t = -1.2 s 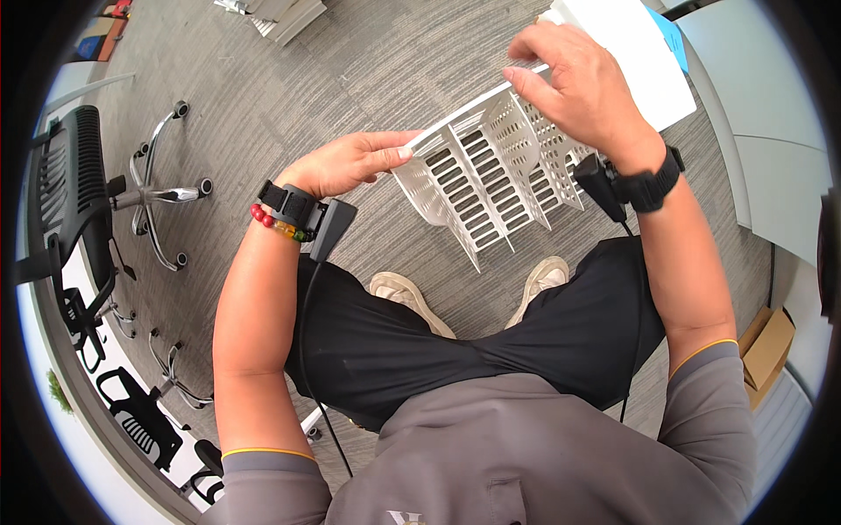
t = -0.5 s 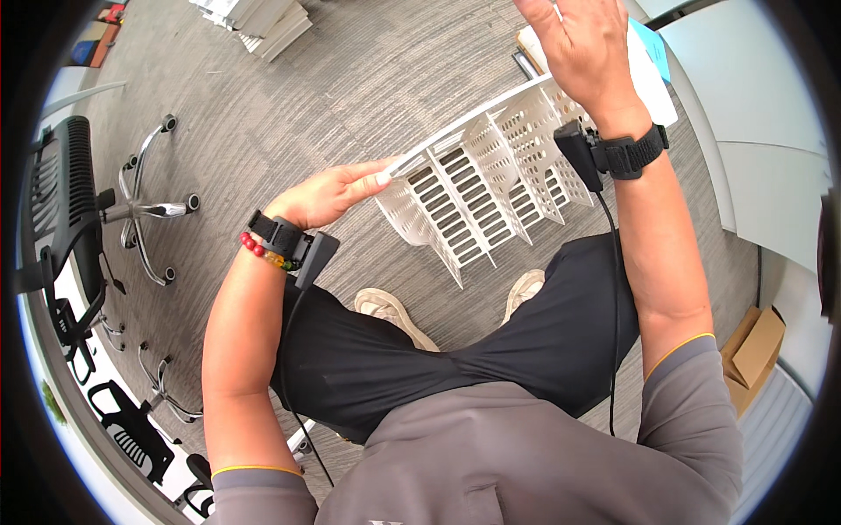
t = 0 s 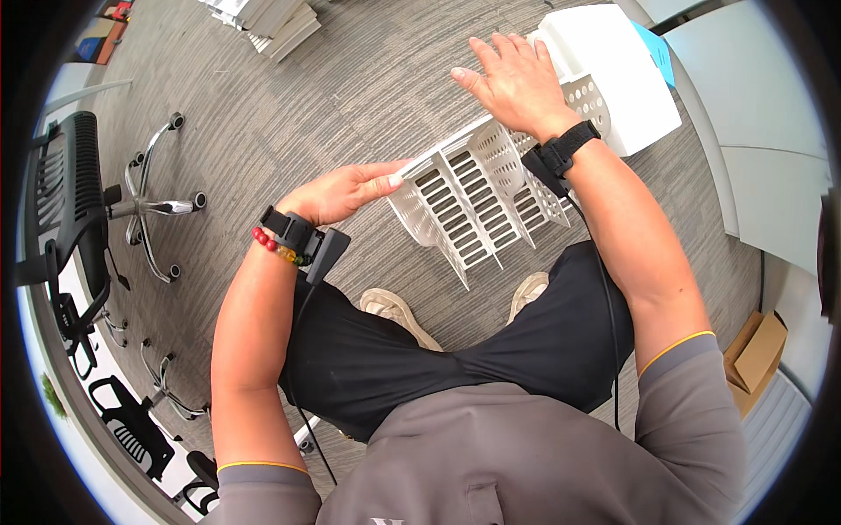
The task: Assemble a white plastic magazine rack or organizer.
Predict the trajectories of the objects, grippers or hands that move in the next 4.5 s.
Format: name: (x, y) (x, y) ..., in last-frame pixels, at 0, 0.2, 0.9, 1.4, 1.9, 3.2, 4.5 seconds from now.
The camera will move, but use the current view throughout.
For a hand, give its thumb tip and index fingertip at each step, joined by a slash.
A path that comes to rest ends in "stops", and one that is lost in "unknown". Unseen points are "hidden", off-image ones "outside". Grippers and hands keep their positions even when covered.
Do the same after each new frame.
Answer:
white plastic magazine rack: (489, 181) (488, 181) (489, 173) (477, 132) (486, 123) (521, 117) (488, 119)
left hand: (400, 180)/(411, 167) (398, 178)/(407, 169) (391, 167)/(387, 175) (369, 128)/(371, 144) (382, 114)/(382, 130) (523, 17)/(498, 19) (441, 285)/(435, 246)
right hand: (459, 74)/(478, 36) (486, 44)/(498, 20) (565, 87)/(558, 70) (563, 43)/(568, 23) (621, 62)/(639, 54) (495, 173)/(497, 160) (470, 250)/(476, 227)

